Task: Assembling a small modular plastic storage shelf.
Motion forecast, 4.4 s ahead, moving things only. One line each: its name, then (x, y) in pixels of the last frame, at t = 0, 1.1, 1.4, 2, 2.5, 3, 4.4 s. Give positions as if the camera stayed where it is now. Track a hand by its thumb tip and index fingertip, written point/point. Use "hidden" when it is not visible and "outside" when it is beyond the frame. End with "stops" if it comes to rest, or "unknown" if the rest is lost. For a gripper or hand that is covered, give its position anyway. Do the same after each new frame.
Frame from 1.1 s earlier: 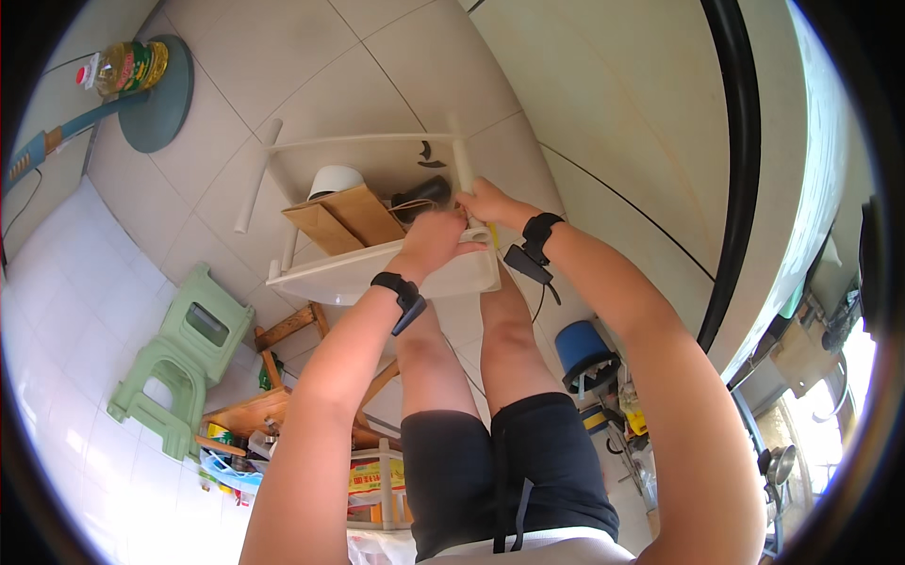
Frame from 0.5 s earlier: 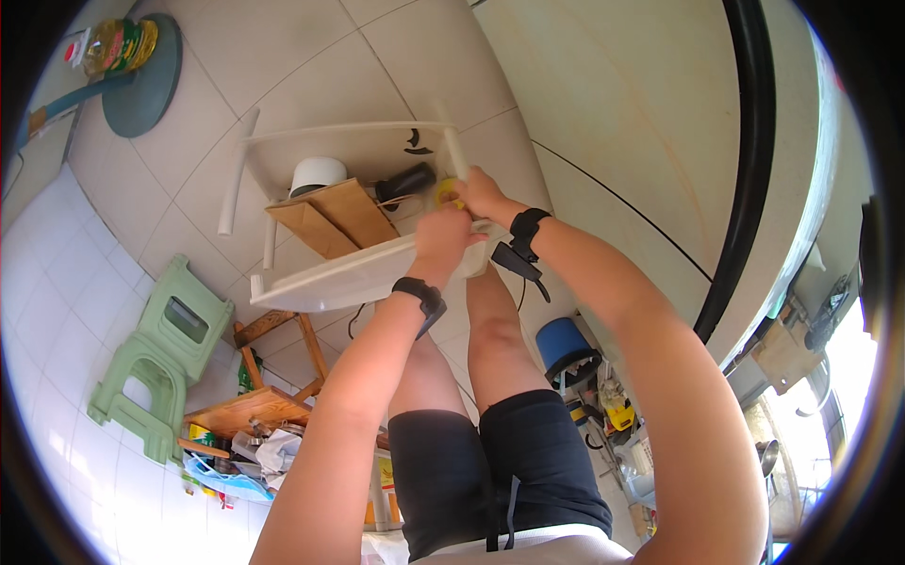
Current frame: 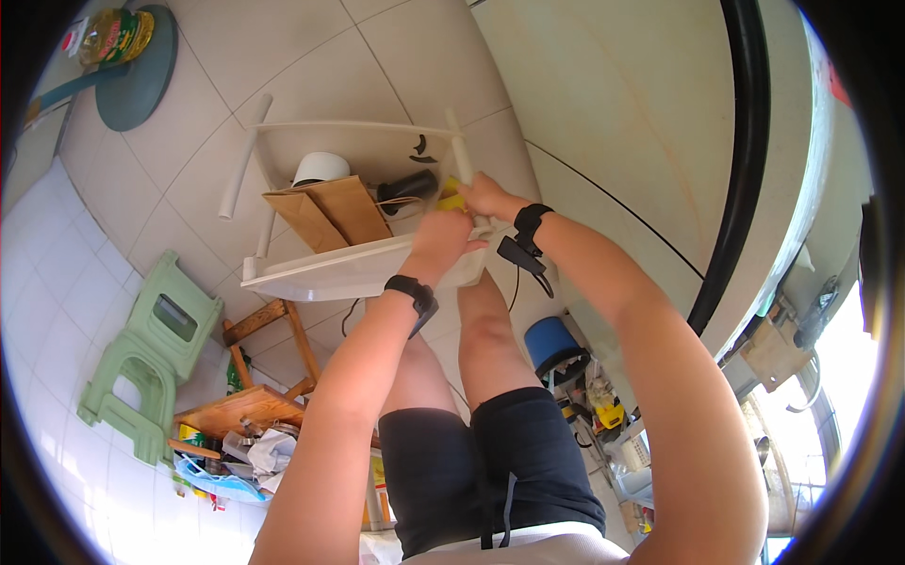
white plastic storage shelf with contents: (356, 206) (356, 195) (355, 196) (352, 198) (325, 203) (333, 189) (344, 151)
left hand: (485, 245)/(460, 226) (477, 239)/(456, 237) (479, 240)/(458, 241) (464, 243)/(440, 237) (433, 273)/(412, 258) (423, 244)/(410, 225) (263, 162)/(257, 157)
right hand: (456, 184)/(465, 191) (449, 198)/(453, 211) (451, 200)/(456, 211) (440, 203)/(446, 211) (405, 208)/(415, 205) (426, 177)/(426, 186) (454, 160)/(453, 130)

